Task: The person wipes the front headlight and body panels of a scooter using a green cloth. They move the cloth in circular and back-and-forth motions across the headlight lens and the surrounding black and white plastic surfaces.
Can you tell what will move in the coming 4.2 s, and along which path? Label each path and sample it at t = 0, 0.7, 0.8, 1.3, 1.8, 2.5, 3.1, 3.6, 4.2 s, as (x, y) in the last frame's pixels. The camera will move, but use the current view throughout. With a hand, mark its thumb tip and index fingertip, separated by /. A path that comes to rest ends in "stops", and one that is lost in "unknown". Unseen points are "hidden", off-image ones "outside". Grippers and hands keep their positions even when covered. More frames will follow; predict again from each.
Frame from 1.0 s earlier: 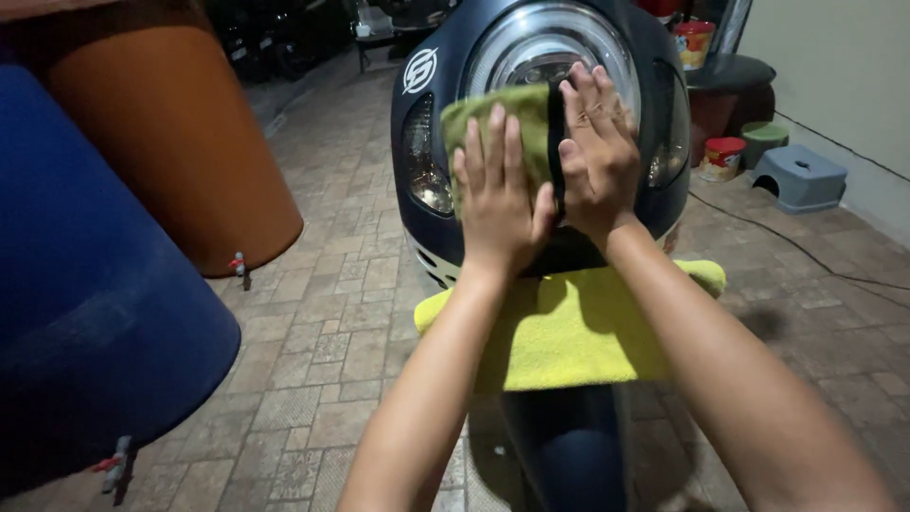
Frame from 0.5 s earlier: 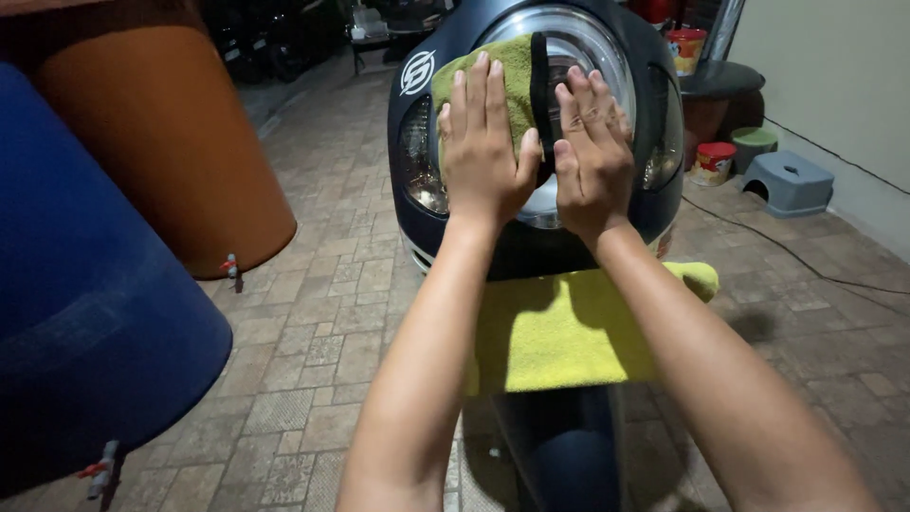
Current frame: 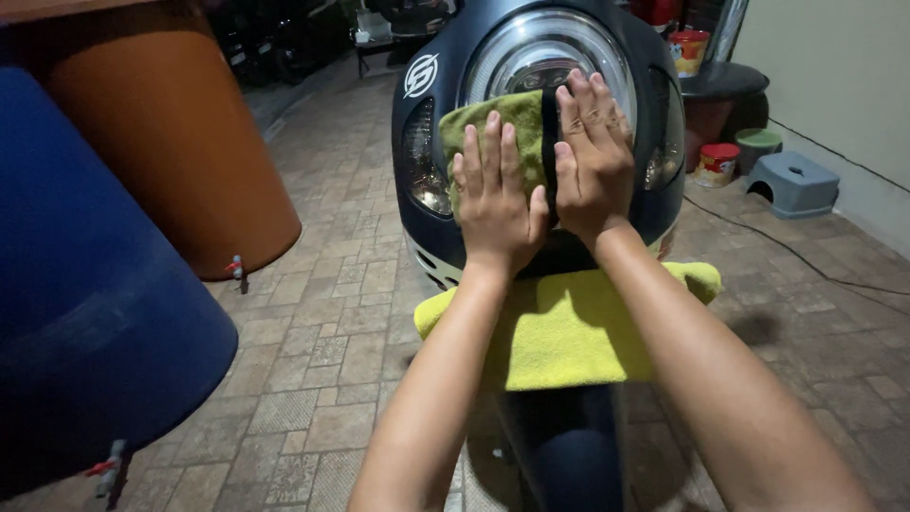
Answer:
green cloth with black trim: (499, 154) (491, 99) (491, 130) (492, 124) (503, 114) (504, 75) (502, 144) (502, 113) (504, 135)
left hand: (544, 186)/(508, 130) (529, 129)/(498, 62) (536, 164)/(496, 101) (534, 152)/(498, 88) (546, 149)/(513, 80) (541, 103)/(516, 33) (545, 176)/(515, 110) (547, 145)/(514, 76) (511, 168)/(497, 107)
right hand: (563, 146)/(562, 88) (559, 146)/(559, 88) (561, 148)/(561, 90) (561, 147)/(561, 88) (569, 147)/(564, 90) (570, 145)/(568, 87) (569, 147)/(568, 90) (567, 148)/(568, 90) (510, 160)/(517, 99)

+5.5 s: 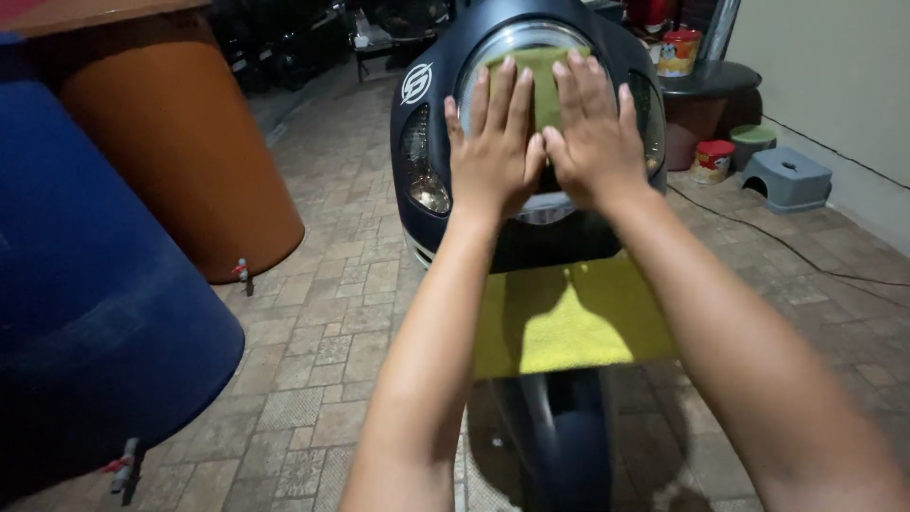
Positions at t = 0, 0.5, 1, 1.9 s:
green cloth with black trim: (537, 108) (537, 73) (540, 112) (553, 161)
left hand: (544, 137)/(526, 74) (539, 96)/(521, 39) (545, 143)/(525, 84) (529, 159)/(537, 130)
right hand: (546, 134)/(560, 66) (547, 91)/(556, 29) (550, 139)/(562, 73) (585, 146)/(578, 122)

